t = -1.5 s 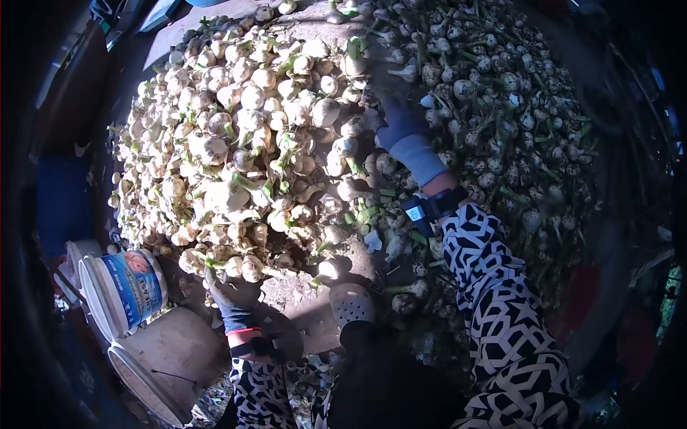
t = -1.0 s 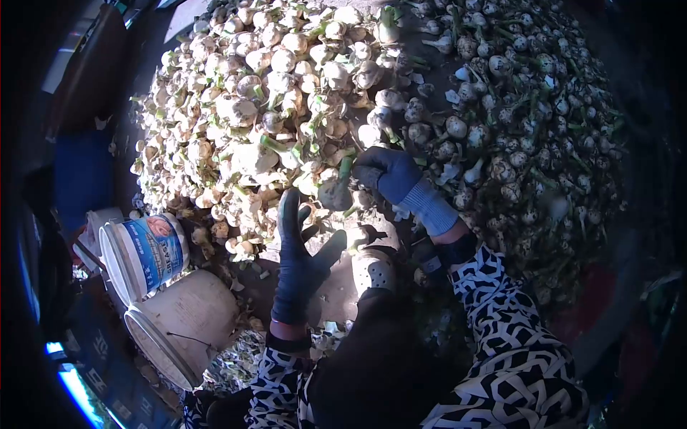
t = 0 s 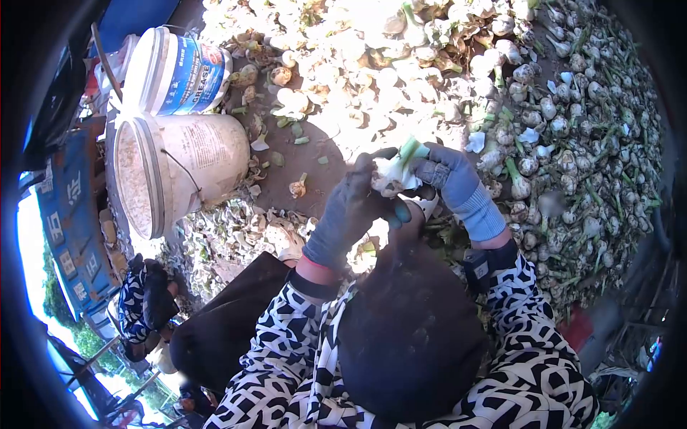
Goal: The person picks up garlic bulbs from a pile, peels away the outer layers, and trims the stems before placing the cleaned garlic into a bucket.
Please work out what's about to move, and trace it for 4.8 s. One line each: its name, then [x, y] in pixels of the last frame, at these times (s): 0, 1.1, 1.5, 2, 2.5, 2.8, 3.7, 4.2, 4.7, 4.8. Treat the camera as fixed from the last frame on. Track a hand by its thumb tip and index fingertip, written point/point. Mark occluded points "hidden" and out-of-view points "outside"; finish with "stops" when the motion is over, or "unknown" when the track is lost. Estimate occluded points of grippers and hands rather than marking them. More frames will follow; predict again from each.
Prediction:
garlic bulb: [389, 177] [349, 203] [315, 195] [300, 194] [291, 190] [300, 188] hidden hidden hidden hidden
garlic bulb: hidden hidden hidden hidden hidden hidden [389, 156] [346, 188] [314, 191] [297, 188]
left hand: [397, 183]/[397, 160] [324, 205]/[339, 179] [285, 187]/[305, 170] [273, 181]/[295, 159] [282, 180]/[290, 163] [299, 182]/[308, 166] [400, 175]/[373, 135] [328, 164]/[345, 160] [315, 182]/[313, 159] [275, 170]/[295, 145]
right hand: [414, 162]/[406, 166] [419, 156]/[398, 149] [365, 204]/[377, 181] [381, 201]/[384, 196] [333, 234]/[331, 228] [338, 214]/[353, 211] [400, 146]/[395, 140] [372, 181]/[363, 185] [405, 171]/[397, 184] [430, 182]/[413, 186]

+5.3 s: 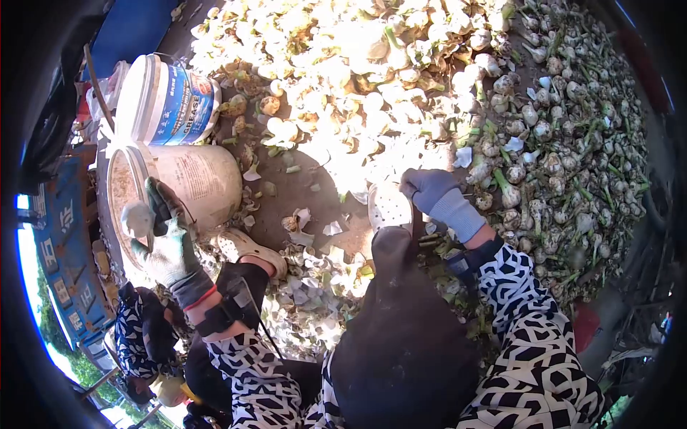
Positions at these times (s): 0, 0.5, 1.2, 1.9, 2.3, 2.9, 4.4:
garlic bulb: hidden [396, 165] [376, 201] [305, 197] [144, 208] hidden hidden
garlic bulb: hidden hidden hidden hidden hidden [361, 164] [337, 204]
left hand: [139, 229]/[156, 187] [408, 189]/[386, 151] [371, 182]/[371, 173] [289, 187]/[300, 166] [146, 218]/[164, 181] [374, 186]/[354, 146] [286, 168]/[326, 162]
right hand: [403, 191]/[408, 181] [415, 154]/[407, 151] [403, 193]/[395, 198] [467, 197]/[448, 184] [406, 183]/[409, 171] [384, 162]/[377, 149] [371, 198]/[351, 210]

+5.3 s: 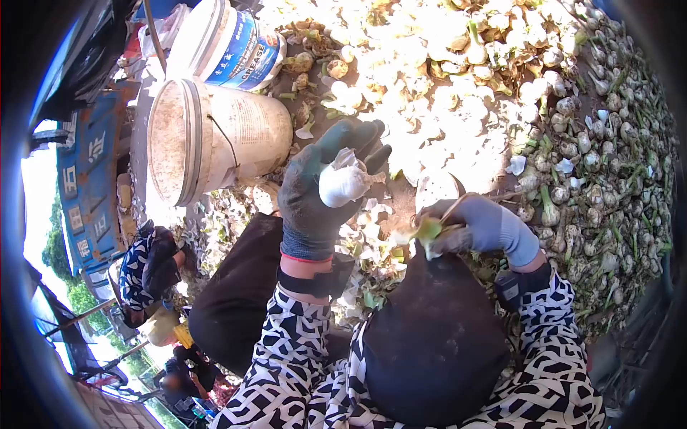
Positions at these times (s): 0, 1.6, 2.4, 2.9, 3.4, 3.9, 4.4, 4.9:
garlic bulb: hidden [406, 152] [400, 180] [381, 175] [358, 153] hidden hidden hidden
garlic bulb: hidden hidden hidden hidden hidden hidden [455, 154] [440, 163]
left hand: [304, 154]/[348, 127] [421, 166]/[399, 135] [402, 169]/[402, 156] [370, 156]/[385, 151] [336, 142]/[355, 129] [355, 99]/[362, 92] [454, 172]/[449, 141] [433, 154]/[435, 148]
right hand: [462, 229]/[449, 194] [428, 148]/[419, 146] [423, 170]/[409, 175] [460, 163]/[449, 175] [433, 213]/[440, 202] [471, 126]/[478, 123] [459, 151]/[458, 147] [457, 165]/[457, 140]

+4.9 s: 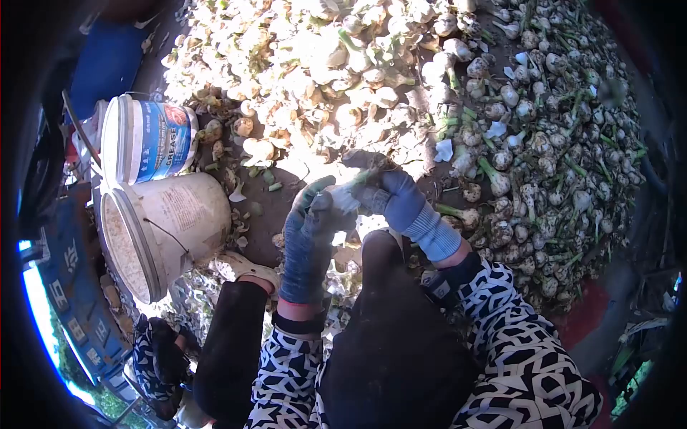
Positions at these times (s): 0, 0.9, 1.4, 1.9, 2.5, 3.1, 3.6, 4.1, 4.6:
garlic bulb: [338, 199] [326, 218] [301, 223] [264, 222] [267, 224] [251, 226] [237, 225] [74, 123] hidden
garlic bulb: hidden hidden hidden hidden hidden hidden hidden [362, 145] [320, 182]
left hand: [323, 196]/[332, 184] [323, 224]/[318, 206] [274, 226]/[290, 201] [235, 218]/[253, 188] [273, 208]/[264, 186] [221, 217]/[232, 192] [220, 212]/[228, 198] [102, 155]/[116, 140] [345, 205]/[304, 167]
right hand: [355, 194]/[348, 168] [335, 217]/[311, 172] [350, 205]/[328, 182] [342, 257]/[337, 231] [331, 213]/[338, 221] [351, 222]/[351, 217] [393, 179]/[394, 165] [362, 147]/[365, 138] [329, 167]/[328, 162]

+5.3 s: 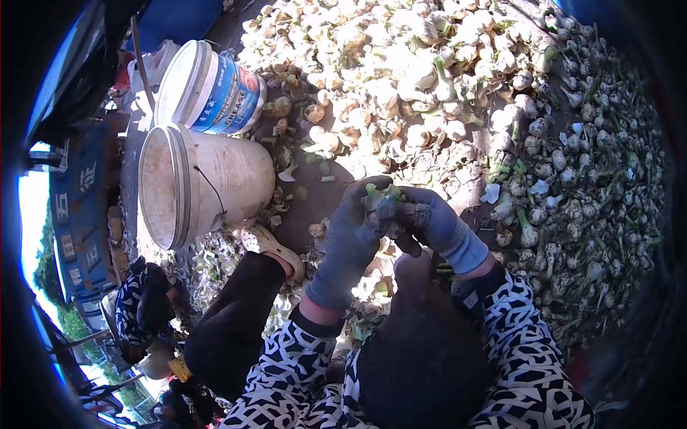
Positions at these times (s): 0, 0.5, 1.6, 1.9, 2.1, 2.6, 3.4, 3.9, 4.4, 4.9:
garlic bulb: [380, 207] [340, 196] hidden hidden hidden hidden hidden hidden hidden hidden
garlic bulb: hidden hidden [424, 196] [408, 203] [395, 204] [387, 212] [355, 201] [355, 195] [344, 190] hidden
left hand: [380, 197]/[386, 183] [315, 182]/[336, 163] [431, 213]/[420, 171] [416, 218]/[398, 180] [408, 226]/[391, 188] [400, 210]/[395, 195] [351, 189]/[363, 181] [331, 186]/[350, 175] [321, 183]/[337, 177] [279, 124]/[283, 115]
right hand: [392, 207]/[380, 208] [497, 283]/[465, 277] [429, 195]/[426, 175] [426, 196]/[419, 186] [424, 198]/[412, 197] [409, 207]/[394, 216] [387, 231]/[396, 201] [382, 208]/[383, 193] [398, 248]/[391, 242] [421, 140]/[429, 132]

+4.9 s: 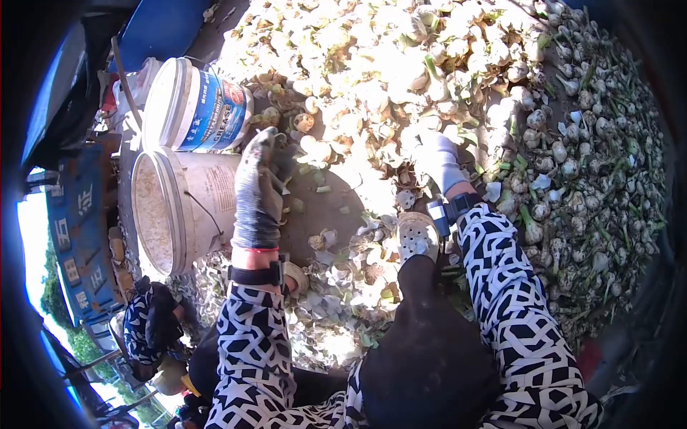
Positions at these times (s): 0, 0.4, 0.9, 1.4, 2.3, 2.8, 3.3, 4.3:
garlic bulb: hidden [399, 187] [369, 218] [353, 229] [148, 201] hidden hidden hidden
garlic bulb: hidden hidden hidden hidden hidden [371, 202] [360, 221] [307, 188]
left hand: [264, 145]/[269, 132] [413, 201]/[395, 164] [374, 197]/[372, 188] [360, 219]/[358, 199] [156, 213]/[188, 179] [372, 219]/[357, 191] [363, 211]/[356, 194] [291, 169]/[315, 148]
right hand: [416, 144]/[424, 134] [407, 173]/[407, 177] [396, 221]/[378, 220] [415, 204]/[388, 206] [388, 183]/[393, 171] [377, 192]/[379, 194] [381, 220]/[368, 222] [445, 260]/[432, 247]

